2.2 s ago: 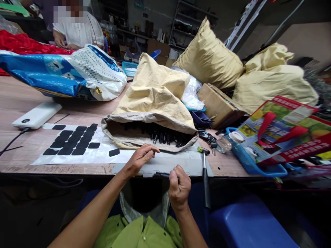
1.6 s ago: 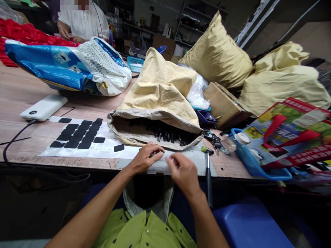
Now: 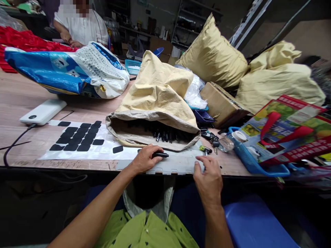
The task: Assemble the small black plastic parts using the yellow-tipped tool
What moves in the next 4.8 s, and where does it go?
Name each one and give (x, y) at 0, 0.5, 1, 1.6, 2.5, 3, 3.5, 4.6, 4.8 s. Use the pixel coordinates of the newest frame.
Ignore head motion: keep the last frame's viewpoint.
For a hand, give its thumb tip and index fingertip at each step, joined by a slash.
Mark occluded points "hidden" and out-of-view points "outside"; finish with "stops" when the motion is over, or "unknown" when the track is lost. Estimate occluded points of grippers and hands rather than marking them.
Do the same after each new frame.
small yellow-tipped hammer: (206, 157) (212, 170) (197, 169) (173, 168) (204, 174) (208, 159) stops
black plastic clip part: (159, 155) (158, 157) (159, 157) (160, 156) (160, 153) (161, 153) (160, 153) (155, 144) (151, 144)
left hand: (161, 158)/(164, 153) (160, 159)/(162, 153) (160, 159)/(161, 156) (159, 159)/(161, 155) (160, 149)/(156, 157) (160, 148)/(155, 157) (160, 148)/(155, 157) (154, 141)/(155, 141) (151, 138)/(155, 141)
right hand: (197, 162)/(195, 158) (208, 168)/(210, 164) unknown

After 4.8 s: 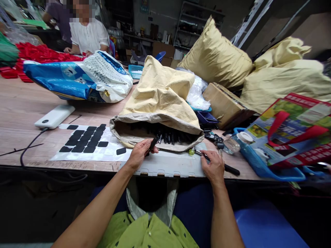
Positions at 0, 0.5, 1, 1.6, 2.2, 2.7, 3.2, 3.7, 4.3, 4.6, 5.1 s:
small yellow-tipped hammer: (213, 161) (213, 161) (212, 161) (214, 162) (213, 161) (213, 161) (213, 161) (213, 161) (214, 169) (206, 174) (176, 173)
black plastic clip part: (152, 145) (148, 142) (148, 141) (166, 202) hidden hidden hidden hidden hidden hidden hidden
black plastic clip part: hidden hidden hidden hidden hidden hidden (168, 138) (158, 156) (159, 156) (159, 156) (156, 156)
left hand: (152, 140)/(157, 143) (148, 137)/(152, 138) (148, 138)/(152, 138) (166, 198)/(168, 199) (166, 199)/(167, 197) (176, 142)/(173, 139) (168, 141)/(166, 141) (158, 160)/(157, 156) (159, 158)/(159, 155) stops
right hand: (203, 156)/(201, 151) (203, 156)/(201, 151) (203, 156)/(201, 151) (203, 156)/(200, 151) (204, 156)/(200, 151) (203, 156)/(200, 151) (203, 156)/(201, 151) (203, 156)/(201, 152) (202, 159)/(200, 155) (201, 167)/(196, 160) (175, 166)/(166, 153)

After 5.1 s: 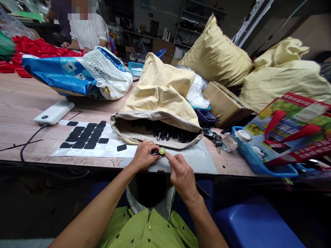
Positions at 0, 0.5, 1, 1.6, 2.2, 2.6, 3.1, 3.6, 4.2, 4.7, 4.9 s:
small yellow-tipped hammer: (177, 169) (186, 166) (201, 158) (201, 159) (201, 159) (201, 160) (201, 159) (201, 160) (188, 165) stops
black plastic clip part: hidden hidden hidden hidden hidden hidden (161, 141) (161, 154) stops
left hand: (161, 156)/(160, 152) (160, 156)/(161, 152) (159, 146)/(155, 155) (159, 146)/(155, 156) (149, 190)/(150, 188) (169, 143)/(164, 146) (158, 142)/(155, 143) (162, 157)/(161, 153) stops
right hand: (175, 162)/(167, 150) (182, 160)/(177, 149) (193, 155)/(186, 149) (195, 161)/(188, 156) (195, 161)/(189, 157) (195, 161)/(189, 157) (195, 161)/(189, 157) (191, 160)/(188, 156) (179, 156)/(173, 150) (176, 157)/(171, 150) (177, 158)/(173, 152)

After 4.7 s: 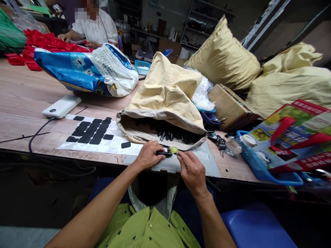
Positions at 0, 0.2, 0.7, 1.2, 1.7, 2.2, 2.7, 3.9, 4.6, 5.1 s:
small yellow-tipped hammer: (191, 167) (190, 169) (210, 167) (208, 156) (208, 157) (208, 157) (208, 157) (193, 164) (197, 166) (207, 161)
black plastic clip part: (163, 153) (163, 154) (164, 154) (164, 157) (166, 172) hidden hidden hidden hidden hidden
left hand: (164, 156)/(165, 153) (164, 156)/(164, 153) (165, 157)/(163, 154) (164, 161)/(163, 155) (167, 176)/(168, 173) (156, 197)/(158, 193) (165, 135)/(161, 134) (166, 157)/(164, 153) (165, 157)/(164, 153) (166, 153)/(166, 151)
right hand: (180, 158)/(175, 151) (181, 159)/(176, 153) (196, 159)/(193, 156) (196, 153)/(193, 151) (197, 154)/(194, 151) (196, 155)/(194, 151) (197, 155)/(195, 152) (182, 152)/(178, 147) (184, 154)/(181, 149) (193, 157)/(190, 154)

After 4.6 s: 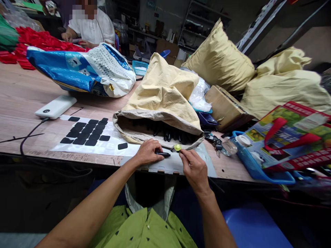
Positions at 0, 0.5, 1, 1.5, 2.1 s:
small yellow-tipped hammer: (194, 167) (203, 162) stops
black plastic clip part: (162, 154) (163, 151) (162, 150) (162, 150) (169, 196)
left hand: (162, 158)/(161, 154) (163, 153)/(163, 152) (162, 148)/(160, 154) (162, 148)/(159, 155) (167, 192)/(163, 195)
right hand: (182, 154)/(178, 150) (191, 157)/(187, 155) stops

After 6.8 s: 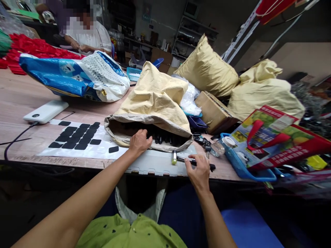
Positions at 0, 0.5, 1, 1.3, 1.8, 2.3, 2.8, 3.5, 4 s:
small yellow-tipped hammer: (192, 162) (193, 164) (184, 171) (172, 174) (168, 172) (185, 170) (198, 175) stops
black plastic clip part: hidden (152, 145) (155, 158) stops
left hand: (150, 137)/(147, 135) (150, 149)/(148, 146) (154, 160)/(153, 156) (154, 159)/(153, 155) (154, 159)/(154, 155) (152, 159)/(154, 155) (150, 160)/(153, 156) (150, 160)/(155, 154) (152, 156)/(153, 155)
right hand: (187, 158)/(189, 159) (188, 162)/(188, 160) (182, 169)/(182, 168) (170, 174)/(170, 162) (167, 172)/(165, 158) (184, 168)/(184, 159) (170, 160)/(170, 148) (154, 158)/(155, 156) (153, 159)/(154, 154)

